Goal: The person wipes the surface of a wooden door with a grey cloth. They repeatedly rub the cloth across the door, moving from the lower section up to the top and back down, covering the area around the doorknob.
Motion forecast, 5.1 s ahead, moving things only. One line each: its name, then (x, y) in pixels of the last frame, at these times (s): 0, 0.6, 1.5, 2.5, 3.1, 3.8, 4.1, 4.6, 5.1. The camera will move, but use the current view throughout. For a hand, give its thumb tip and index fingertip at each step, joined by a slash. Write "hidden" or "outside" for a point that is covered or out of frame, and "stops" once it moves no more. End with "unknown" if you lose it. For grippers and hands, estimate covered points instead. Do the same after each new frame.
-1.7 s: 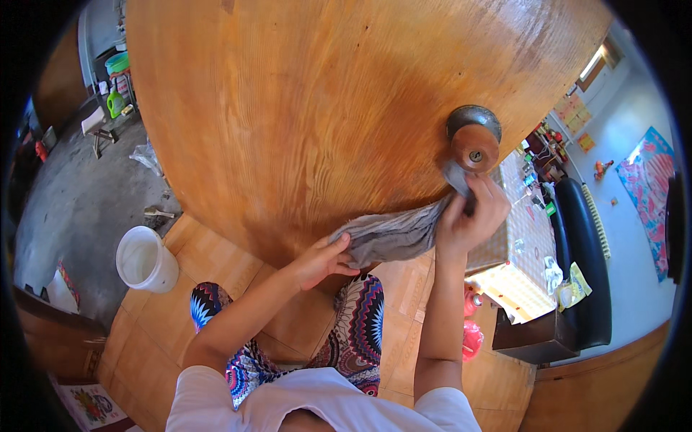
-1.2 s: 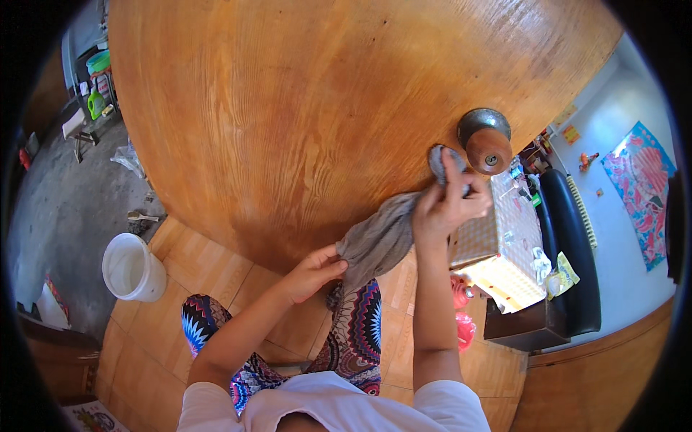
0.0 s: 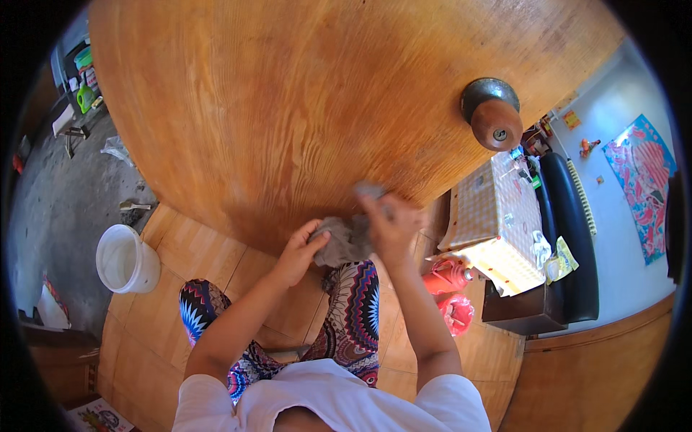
grey cloth: (346, 238) (333, 233) (334, 195) (327, 201) (333, 195) (329, 187) (309, 177) (345, 181) (300, 205)
left hand: (328, 233)/(333, 229) (317, 220)/(323, 210) (276, 197)/(294, 189) (319, 227)/(317, 201) (305, 224)/(307, 207) (289, 208)/(297, 198) (283, 210)/(292, 197) (297, 216)/(307, 209) (275, 205)/(284, 194)
right hand: (382, 205)/(373, 191) (366, 223)/(354, 212) (384, 144)/(371, 121) (370, 129)/(359, 106) (390, 109)/(386, 80) (385, 110)/(371, 79) (329, 65)/(328, 30) (413, 79)/(408, 43) (340, 180)/(322, 168)

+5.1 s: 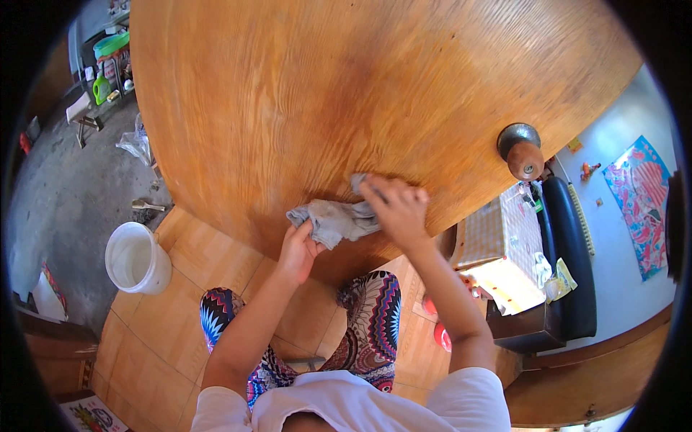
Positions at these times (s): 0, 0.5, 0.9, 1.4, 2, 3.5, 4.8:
grey cloth: (337, 218) (344, 225) (323, 158) (351, 13) outside (552, 22) outside
left hand: (311, 217)/(319, 207) (343, 249)/(346, 231) (342, 180)/(340, 174) (362, 52)/(364, 11) outside unknown
right hand: (378, 198)/(364, 185) (366, 204)/(355, 196) (471, 236)/(467, 235) (498, 191)/(478, 166) (481, 188)/(459, 169) (448, 185)/(429, 174) (447, 184)/(429, 173)

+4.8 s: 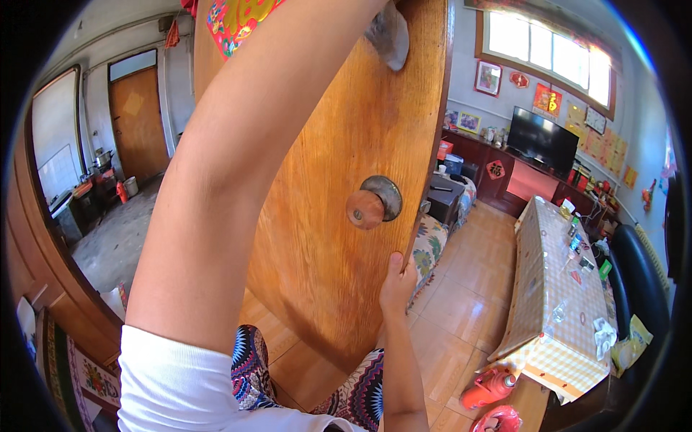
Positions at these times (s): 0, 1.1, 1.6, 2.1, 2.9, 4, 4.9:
grey cloth: (389, 35) (438, 38) (454, 34) (448, 24) (441, 65) (390, 75) (405, 35)
left hand: outside (446, 32)/(449, 31) (456, 33)/(460, 19) (455, 24)/(459, 18) (443, 87)/(442, 58) outside (401, 32)/(406, 15)
right hand: (395, 250)/(396, 247) (406, 248)/(405, 249) (403, 253)/(404, 253) (406, 251)/(407, 251) (405, 252)/(406, 250) (389, 258)/(393, 262) (400, 259)/(402, 256)

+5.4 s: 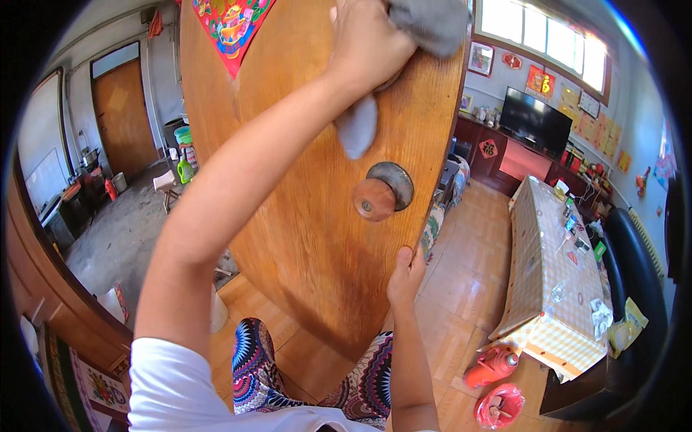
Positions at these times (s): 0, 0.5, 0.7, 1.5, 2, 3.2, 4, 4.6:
grey cloth: (427, 24) (416, 51) (432, 47) (436, 99) (442, 121) (339, 201) (396, 284) (510, 161)
left hand: (413, 39)/(414, 14) (404, 67)/(407, 43) (421, 67)/(427, 45) (426, 108)/(444, 86) (429, 125)/(449, 109) (322, 161)/(357, 174) (382, 248)/(398, 276) (429, 210)/(424, 164)
right hand: (404, 246)/(402, 240) (412, 242)/(409, 237) (412, 238)/(409, 236) (417, 236)/(414, 231) (419, 233)/(414, 228) (442, 232)/(448, 231) (481, 224)/(458, 214) (488, 73)/(482, 49)

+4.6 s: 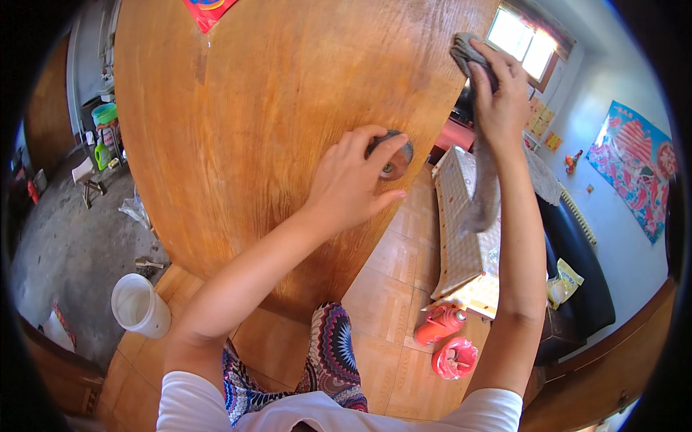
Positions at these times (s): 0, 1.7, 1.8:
grey cloth: (482, 146) (456, 93) (462, 92)
right hand: (475, 65)/(477, 43) (481, 15)/(499, 26) (492, 1)/(497, 12)

